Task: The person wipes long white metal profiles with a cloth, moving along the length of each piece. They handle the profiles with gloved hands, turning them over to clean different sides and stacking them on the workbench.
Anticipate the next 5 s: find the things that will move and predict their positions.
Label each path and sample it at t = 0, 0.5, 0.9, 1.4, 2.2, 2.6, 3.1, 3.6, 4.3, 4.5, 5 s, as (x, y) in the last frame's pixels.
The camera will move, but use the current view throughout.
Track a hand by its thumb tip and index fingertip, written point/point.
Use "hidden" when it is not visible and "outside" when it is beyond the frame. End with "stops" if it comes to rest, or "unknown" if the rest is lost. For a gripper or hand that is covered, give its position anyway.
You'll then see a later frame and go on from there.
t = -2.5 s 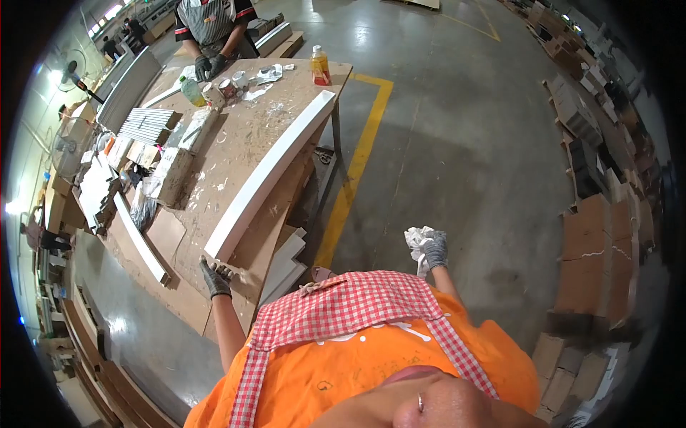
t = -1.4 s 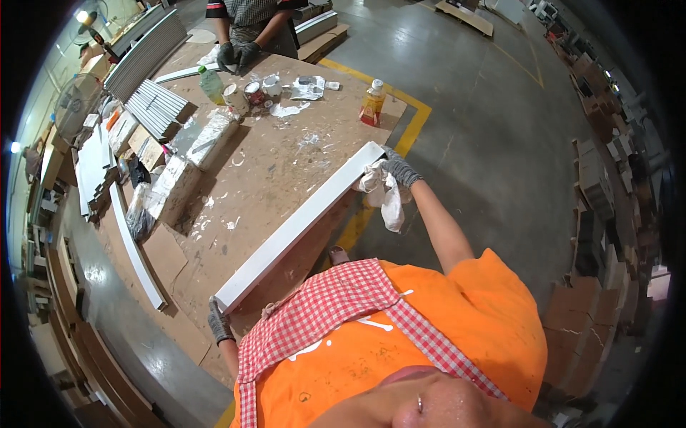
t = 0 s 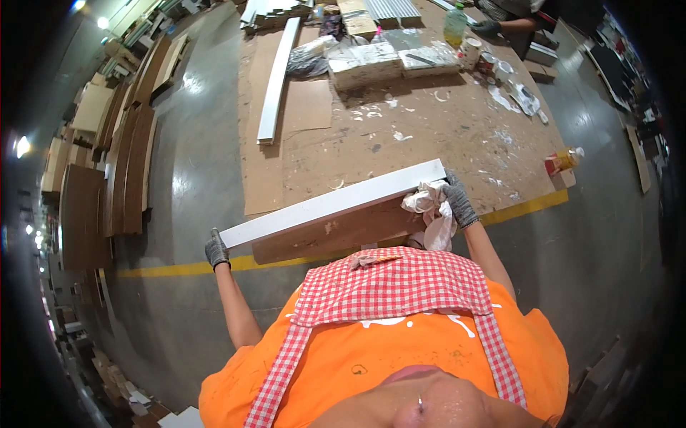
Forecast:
stack of long white profiles: (334, 204) (332, 208) (325, 210) (328, 212) (340, 207) (351, 199) stops
white cloth: (431, 212) (447, 205) (426, 105) (356, 105) (447, 127) (525, 325) (517, 321) (509, 318) (515, 322) (532, 303) (548, 203)
bottle of yellow liquid with red label: (563, 162) (563, 162) (563, 162) (563, 162) (563, 162) (563, 162) (563, 162) (563, 162) (561, 157) (561, 143) (475, 56)
left hand: (213, 227)/(220, 242) (220, 232)/(228, 246) (287, 204)/(283, 203) (309, 201)/(305, 208) (305, 200)/(302, 203) (322, 171)/(324, 166) (412, 161)/(418, 160) (513, 192)/(516, 188) (559, 169)/(554, 148) (561, 156)/(552, 139) (479, 67)/(462, 53)
right hand: (440, 185)/(434, 170) (456, 186)/(450, 176) (436, 104)/(428, 93) (357, 97)/(351, 97) (442, 129)/(441, 122) (522, 328)/(523, 327) (467, 339)/(470, 336) (510, 314)/(509, 314) (520, 317)/(520, 314) (542, 300)/(542, 296) (549, 209)/(551, 199)

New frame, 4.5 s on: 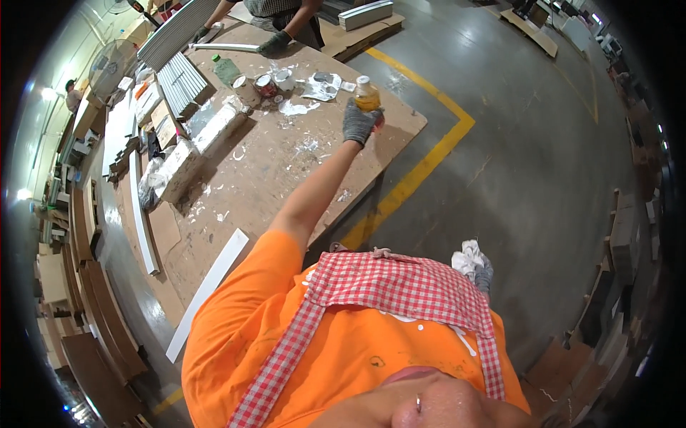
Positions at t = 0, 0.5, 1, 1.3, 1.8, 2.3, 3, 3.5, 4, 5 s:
stack of long white profiles: (204, 291) (204, 291) (204, 291) (204, 291) (204, 291) (204, 291) (203, 310) (193, 318) (211, 301) (267, 236)
white cloth: (466, 259) (389, 172) (339, 153) (380, 111) (398, 102) (418, 90) (321, 135) (335, 126) stops
bottle of yellow liquid with red label: (367, 100) (240, 95) (251, 101) stops
left hand: (379, 110)/(361, 101) (256, 98)/(236, 98) (257, 125)/(249, 124) (206, 193)/(204, 185) (201, 273)/(198, 268) (239, 227)/(237, 221) (240, 300)/(234, 296) (192, 373)/(194, 371) (174, 363)/(178, 354) (223, 298)/(221, 295)
right hand: (472, 253)/(471, 248) (391, 178)/(387, 167) (347, 162)/(341, 157) (374, 106)/(373, 105) (379, 104)/(380, 99) (422, 85)/(418, 73) (311, 112)/(308, 95) (257, 210)/(255, 209) (250, 224)/(256, 224) (405, 140)/(398, 143)

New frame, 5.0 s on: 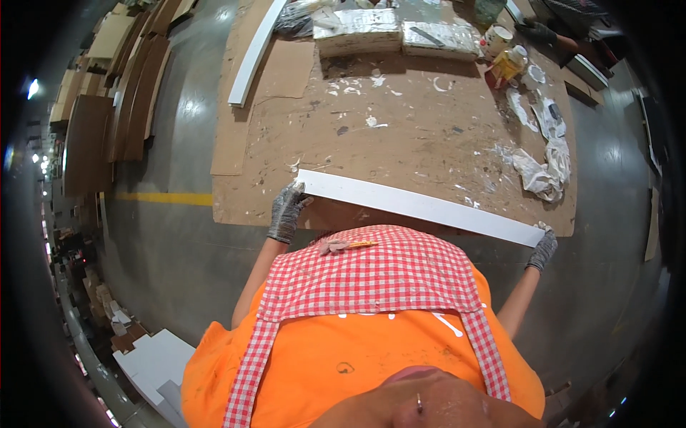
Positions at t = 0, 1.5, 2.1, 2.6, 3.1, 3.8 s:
thin metal scraper blade: (427, 36) (445, 39) (338, 171) (321, 169) (543, 250) (557, 231)
left hand: (299, 191)/(299, 183) (335, 194)/(326, 160) (331, 193)/(327, 159) (329, 185)/(325, 153) (326, 190)/(326, 164) (325, 194)/(327, 165)
right hand: (547, 226)/(541, 221) (450, 51)/(446, 41) (352, 186)/(353, 175) (329, 184)/(332, 178) (540, 254)/(539, 252) (555, 236)/(555, 235)

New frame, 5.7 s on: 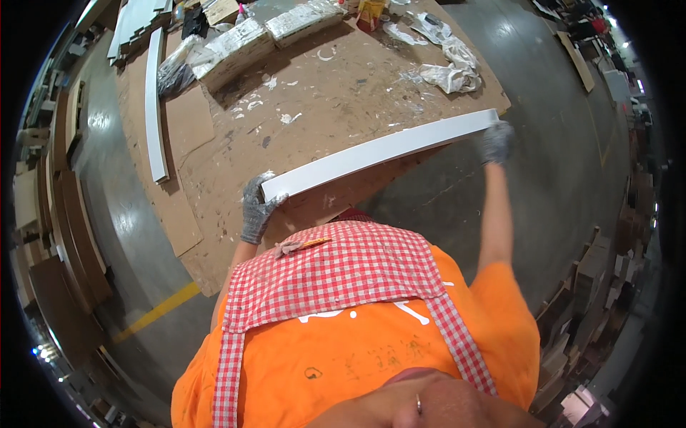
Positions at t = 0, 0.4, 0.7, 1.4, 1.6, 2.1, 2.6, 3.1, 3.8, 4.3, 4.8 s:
long white profile: hidden hidden (378, 145) (375, 153) (382, 149) (382, 146) (374, 146) (391, 148) (381, 150) (353, 126) (286, 82)
thin metal scraper blade: hidden (489, 104) (517, 109) (355, 156) (282, 185) (304, 170) (483, 118) (504, 132) (487, 138) (455, 96) (430, 98)
left hand: (283, 195)/(270, 180) (274, 194)/(258, 183) (257, 194)/(248, 183) (279, 204)/(255, 184) (287, 202)/(253, 175) (286, 197)/(269, 177) (281, 195)/(270, 182) (293, 200)/(262, 170) (328, 182)/(325, 159) (303, 166)/(295, 165) (240, 128)/(235, 124)
right hand: (487, 126)/(485, 126) (492, 109)/(496, 112) (512, 111)/(508, 116) (418, 126)/(421, 128) (296, 185)/(300, 180) (318, 175)/(320, 171) (489, 126)/(490, 128) (496, 134)/(496, 137) (490, 145)/(490, 146) (455, 107)/(457, 106) (432, 107)/(437, 109)

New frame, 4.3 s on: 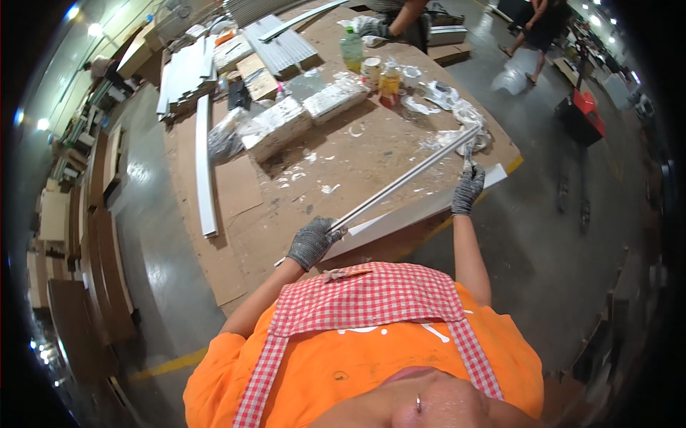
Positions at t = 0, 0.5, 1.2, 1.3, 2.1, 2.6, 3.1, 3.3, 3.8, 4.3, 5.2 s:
long white profile: (384, 194) (324, 156) (301, 153) (299, 153) (308, 143) (301, 142) (298, 143) (302, 139) (300, 137) (309, 129) (298, 137)
thin metal scraper blade: (467, 156) (447, 162) (445, 162) (444, 162) (444, 162) (444, 162) (443, 161) (446, 163) (443, 161) stops
left hand: (343, 230)/(336, 229) (286, 196)/(280, 192) (259, 186)/(260, 182) (258, 187)/(258, 184) (273, 176)/(270, 172) (268, 173)/(265, 170) (264, 169)/(256, 170) (267, 164)/(256, 167) (265, 164)/(251, 165) (253, 172)/(236, 161) (327, 258)/(316, 237)
right hand: (469, 166)/(470, 165) (449, 169)/(454, 170) (449, 171)/(453, 171) (448, 171)/(452, 171) (448, 171)/(452, 171) (449, 170)/(453, 171) (448, 168)/(451, 171) (451, 170)/(454, 174) (447, 170)/(452, 171) stops

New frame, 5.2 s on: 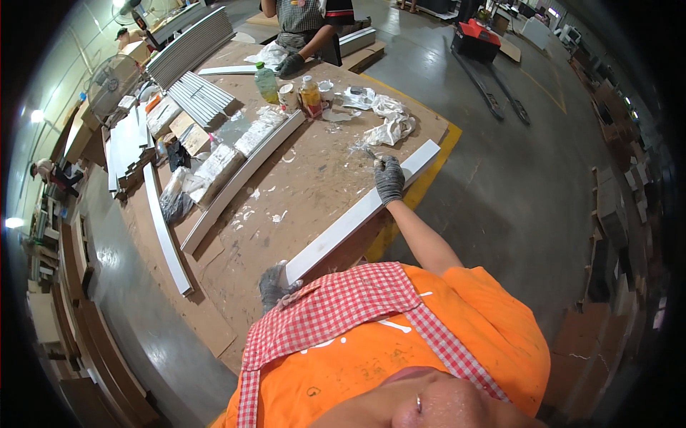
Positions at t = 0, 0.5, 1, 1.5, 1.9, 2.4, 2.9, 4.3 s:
thin metal scraper blade: (372, 155) (351, 167) (288, 265) (281, 269) (359, 208) (431, 149) (420, 137) (442, 123)
left hand: (298, 282)/(281, 266) (296, 285)/(278, 271) (296, 280)/(283, 267) (292, 282)/(277, 269) (296, 282)/(280, 269) (287, 292)/(271, 277) (277, 287)/(274, 289) (295, 284)/(277, 279)
right hand: (378, 161)/(382, 160) (355, 177)/(356, 178) (298, 267)/(296, 263) (291, 272)/(293, 269) (407, 177)/(406, 177) (431, 152)/(434, 155) (426, 141)/(430, 144) (440, 130)/(441, 132)

